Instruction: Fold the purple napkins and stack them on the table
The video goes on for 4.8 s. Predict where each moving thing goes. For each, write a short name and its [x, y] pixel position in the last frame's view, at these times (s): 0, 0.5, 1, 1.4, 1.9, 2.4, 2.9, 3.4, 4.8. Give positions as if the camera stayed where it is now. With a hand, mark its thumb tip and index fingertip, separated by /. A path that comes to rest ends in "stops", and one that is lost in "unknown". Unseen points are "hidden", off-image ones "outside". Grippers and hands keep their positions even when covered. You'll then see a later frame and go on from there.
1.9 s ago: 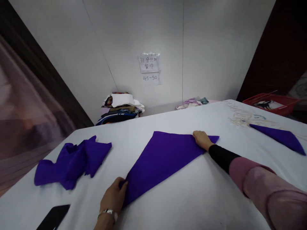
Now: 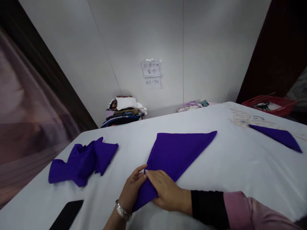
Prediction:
purple triangular napkin: [171, 158] [179, 167] [184, 162] [184, 158] [185, 158] [185, 157] [186, 157] [186, 158] [168, 163]
left hand: [148, 174]/[148, 166] [161, 173]/[161, 167] [169, 161]/[171, 166] [167, 154]/[163, 154] [166, 151]/[165, 154] [162, 151]/[162, 154] [161, 151]/[160, 150] [159, 151]/[159, 151] [144, 145]/[142, 146]
right hand: [149, 199]/[144, 172] [171, 198]/[162, 190] [195, 145]/[191, 146] [197, 136]/[196, 136] [199, 132]/[200, 133] [200, 130]/[201, 130] [200, 128]/[201, 130] [201, 129]/[201, 130] [201, 144]/[200, 144]

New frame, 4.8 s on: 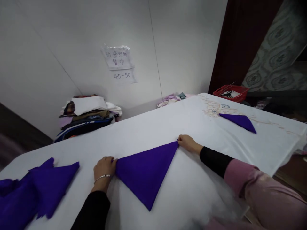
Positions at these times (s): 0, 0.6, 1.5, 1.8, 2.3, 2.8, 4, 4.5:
purple triangular napkin: [148, 170] [157, 165] [159, 165] [159, 164] [159, 163] [159, 161] [156, 164] [157, 164]
left hand: [115, 158]/[113, 159] [157, 197]/[153, 180] [144, 208]/[146, 209] [147, 202]/[148, 192] [164, 191]/[155, 174] [161, 189]/[154, 173] [157, 187]/[157, 176] [156, 188]/[157, 176]
right hand: [179, 141]/[179, 142] [194, 148]/[194, 150] [198, 150]/[199, 152] [198, 150]/[198, 152] [196, 150]/[191, 145] [165, 214]/[156, 184] [196, 147]/[191, 148] [197, 151]/[191, 149]

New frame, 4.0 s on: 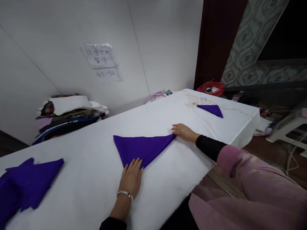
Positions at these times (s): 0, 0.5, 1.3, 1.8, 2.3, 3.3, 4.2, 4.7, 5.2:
left hand: [141, 169]/[142, 161] [141, 170]/[142, 161] [174, 162]/[167, 148] [173, 163]/[168, 150] [173, 162]/[167, 150] [157, 156]/[159, 154] [147, 186]/[137, 172] [163, 173]/[151, 159] [176, 161]/[163, 149]
right hand: [175, 133]/[172, 135] [176, 136]/[172, 136] [177, 144]/[173, 135] [163, 157]/[158, 145] [167, 157]/[164, 144] [173, 152]/[169, 140] [176, 149]/[171, 140] [176, 149]/[172, 140] unknown

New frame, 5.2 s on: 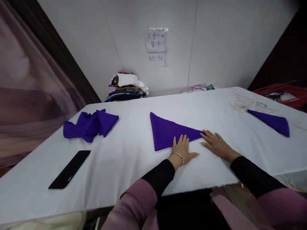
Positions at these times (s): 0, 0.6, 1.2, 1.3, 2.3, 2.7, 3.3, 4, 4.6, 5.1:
left hand: [200, 153]/[189, 138] [167, 153]/[158, 143] [166, 130]/[158, 124] unknown

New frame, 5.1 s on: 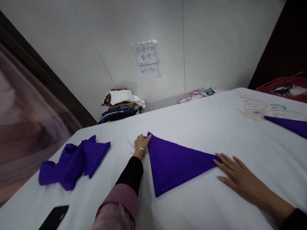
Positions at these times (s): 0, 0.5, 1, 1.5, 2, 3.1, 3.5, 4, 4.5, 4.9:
purple triangular napkin: [174, 163] [174, 164] [166, 167] [163, 167] [163, 165] [163, 163] [163, 162] [166, 162] [175, 164] [177, 168]
right hand: [220, 180]/[213, 161] [219, 176]/[211, 159] [199, 149]/[194, 138] [174, 196]/[169, 172] [200, 139]/[198, 140] [197, 138]/[199, 135] [197, 137]/[199, 135] [198, 134]/[200, 131] [198, 137]/[197, 128] [177, 178]/[174, 161]

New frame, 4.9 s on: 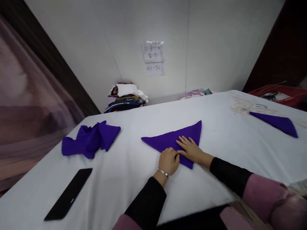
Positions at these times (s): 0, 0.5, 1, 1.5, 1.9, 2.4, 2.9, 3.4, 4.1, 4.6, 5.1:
left hand: [177, 155]/[178, 157] [141, 139]/[139, 139] [141, 141]/[142, 135] [137, 140]/[138, 136] [142, 141]/[143, 140] [142, 142]/[144, 138] [143, 141]/[144, 140] [141, 140]/[143, 138] [142, 141]/[143, 134] [141, 139]/[143, 135] [140, 139]/[143, 136]

